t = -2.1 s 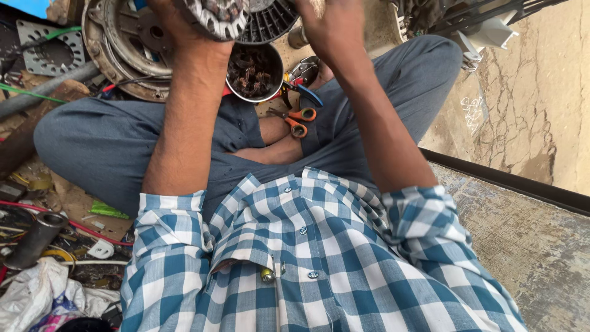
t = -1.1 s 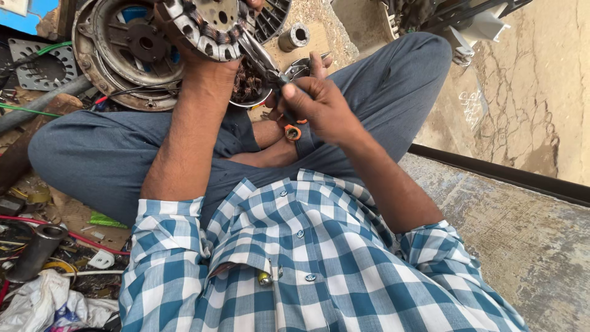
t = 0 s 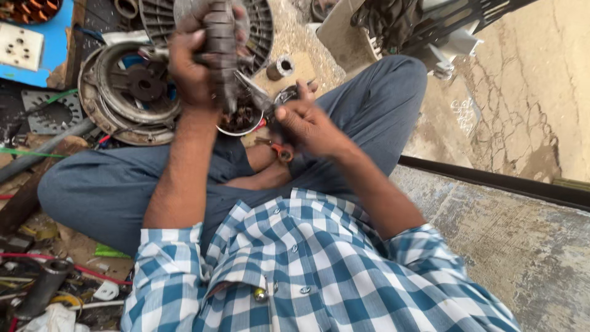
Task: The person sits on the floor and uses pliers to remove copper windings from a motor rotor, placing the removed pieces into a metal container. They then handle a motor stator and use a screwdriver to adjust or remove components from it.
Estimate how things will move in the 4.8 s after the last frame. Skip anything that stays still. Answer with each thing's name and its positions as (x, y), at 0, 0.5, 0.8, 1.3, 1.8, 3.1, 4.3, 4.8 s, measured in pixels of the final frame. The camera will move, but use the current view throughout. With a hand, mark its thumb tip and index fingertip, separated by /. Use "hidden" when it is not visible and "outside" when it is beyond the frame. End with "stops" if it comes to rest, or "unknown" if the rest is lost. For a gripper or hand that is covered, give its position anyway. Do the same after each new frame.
round slotted metal motor core with shaft: (219, 53) (212, 50) (205, 42) (205, 37) (187, 36) (232, 49) (198, 36) (194, 37)
long-nose pliers with dark teal handles: (265, 103) (269, 111) (287, 100) (285, 93) (256, 106) (277, 107) (280, 92) (271, 90)
left hand: (201, 35)/(223, 4) (182, 14)/(226, 15) (173, 16)/(230, 11) (178, 9)/(230, 1) (157, 22)/outside (197, 16)/outside (178, 5)/(233, 1) (169, 1)/(238, 1)
right hand: (281, 112)/(282, 130) (285, 121)/(291, 114) (302, 123)/(300, 121) (303, 109)/(302, 119) (270, 110)/(267, 132) (289, 124)/(301, 120) (294, 111)/(292, 116) (276, 112)/(282, 114)

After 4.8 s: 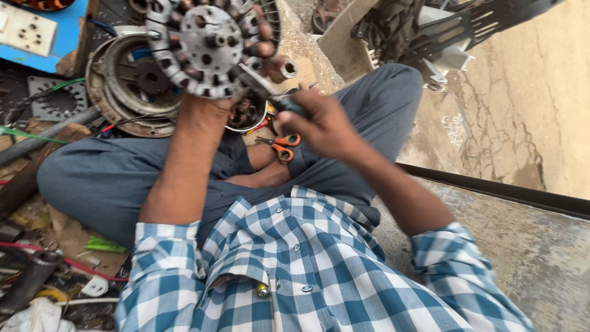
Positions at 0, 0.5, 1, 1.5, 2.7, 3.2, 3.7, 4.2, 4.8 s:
round slotted metal motor core with shaft: (206, 41) (226, 67) (244, 52) (243, 59) (210, 45) (178, 37) (225, 58) (231, 53) (245, 71)
long-nose pliers with dark teal handles: (275, 96) (275, 130) (277, 106) (269, 115) (286, 95) (252, 98) (266, 114) (268, 116) (273, 114)
left hand: (185, 5)/(251, 10) (198, 31)/(269, 36) (211, 29)/(259, 20) (220, 22)/(253, 33) (187, 19)/(255, 18) (179, 13)/(211, 4) (214, 25)/(263, 19) (201, 13)/(226, 30) (224, 21)/(268, 40)
right hand: (279, 117)/(284, 120) (293, 124)/(281, 148) (284, 119)/(286, 140) (290, 123)/(292, 117) (295, 111)/(293, 122) (257, 108)/(258, 114) (291, 101)/(292, 143) (280, 128)/(286, 121) (292, 130)/(302, 123)

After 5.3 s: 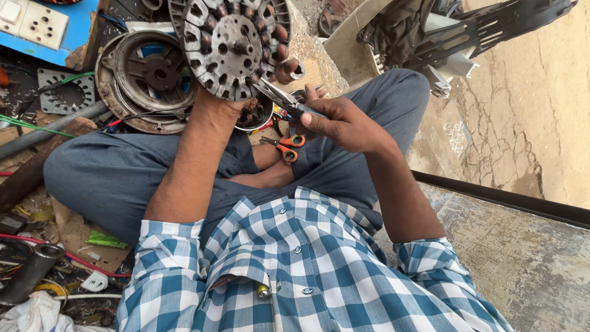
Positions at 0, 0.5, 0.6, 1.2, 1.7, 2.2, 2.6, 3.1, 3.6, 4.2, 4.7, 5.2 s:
round slotted metal motor core with shaft: (230, 44) (218, 44) (210, 40) (198, 41) (223, 62) (215, 50) (194, 41) (216, 40) (223, 35) (233, 41) (222, 47) hidden
long-nose pliers with dark teal handles: (291, 105) (284, 103) (272, 105) (272, 102) (271, 111) (272, 117) (283, 112) (300, 96) (263, 105) (266, 97) (283, 115) (287, 116)
left hand: (208, 18)/(262, 20) (201, 20)/(250, 17) (203, 16)/(245, 13) (197, 21)/(229, 12) (208, 39)/(255, 25) (200, 13)/(237, 17) (198, 16)/(234, 22) (182, 12)/(237, 14) (180, 13)/(213, 5) (209, 19)/(214, 9) (162, 16)/(173, 6) unknown
right hand: (305, 120)/(300, 128) (293, 115)/(288, 130) (280, 118)/(284, 128) (277, 120)/(282, 130) (293, 103)/(290, 140) (282, 131)/(291, 126) (294, 130)/(305, 126) (301, 123)/(288, 122) (264, 130)/(263, 121) (263, 120)/(270, 117) (287, 133)/(301, 130) (295, 134)/(302, 126)

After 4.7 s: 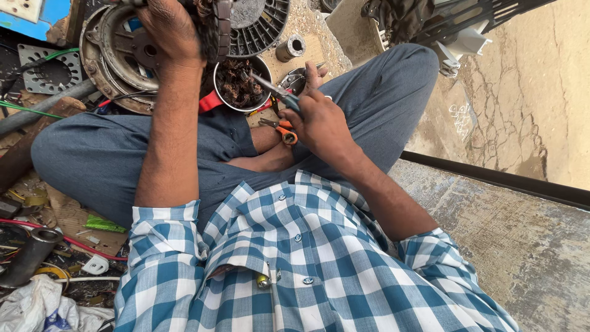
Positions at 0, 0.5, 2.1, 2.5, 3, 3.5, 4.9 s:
round slotted metal motor core with shaft: (216, 20) hidden (233, 33) (249, 33) (229, 23) (246, 33) (218, 22)
long-nose pliers with dark teal handles: (282, 95) (285, 96) (286, 87) (276, 105) (281, 99) (302, 95) (287, 81)
right hand: (286, 114)/(301, 111) (295, 115)/(302, 107) (315, 91)/(307, 131) (287, 119)/(282, 138) (297, 114)/(308, 109) (312, 114)/(322, 106) (299, 95)/(297, 107)

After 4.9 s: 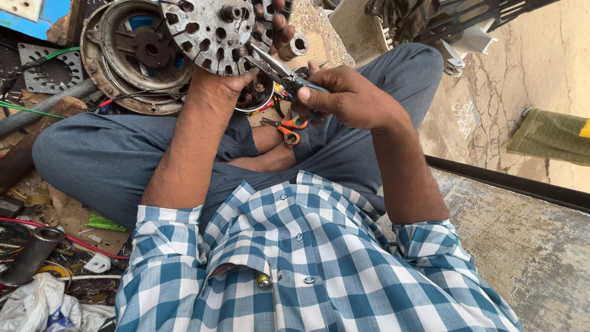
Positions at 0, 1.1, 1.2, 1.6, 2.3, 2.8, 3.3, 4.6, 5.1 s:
round slotted metal motor core with shaft: (219, 20) (208, 19) (209, 21) (223, 22) (195, 16) (208, 15) (212, 17) (219, 23) (221, 16)
long-nose pliers with dark teal handles: (289, 80) (276, 79) (272, 81) (287, 111) (280, 107) (304, 92) (283, 72) (296, 98) (297, 86)
left hand: outside/(258, 2) outside outside outside outside outside outside/(257, 3) outside outside
right hand: (301, 94)/(299, 107) (278, 102)/(291, 105) (279, 103)/(283, 115) (311, 131)/(287, 140) (298, 109)/(305, 109) (316, 114)/(308, 108) (287, 89)/(283, 100) (307, 113)/(321, 110) (305, 109)/(300, 110)

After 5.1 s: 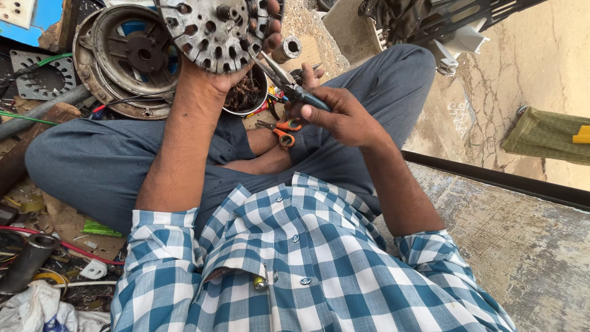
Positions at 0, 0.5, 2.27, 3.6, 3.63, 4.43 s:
round slotted metal motor core with shaft: (214, 20) (231, 26) (242, 29) (170, 15) (168, 15) hidden
long-nose pliers with dark teal handles: (291, 89) (288, 75) (278, 86) (307, 93) (304, 93) (339, 79)
left hand: outside/(256, 3) outside/(276, 2) (217, 0)/outside outside outside unknown
right hand: (300, 111)/(295, 112) (297, 91)/(297, 103) (278, 101)/(291, 104) (316, 107)/(326, 110) (314, 106)/(323, 104) (335, 94)/(343, 108)

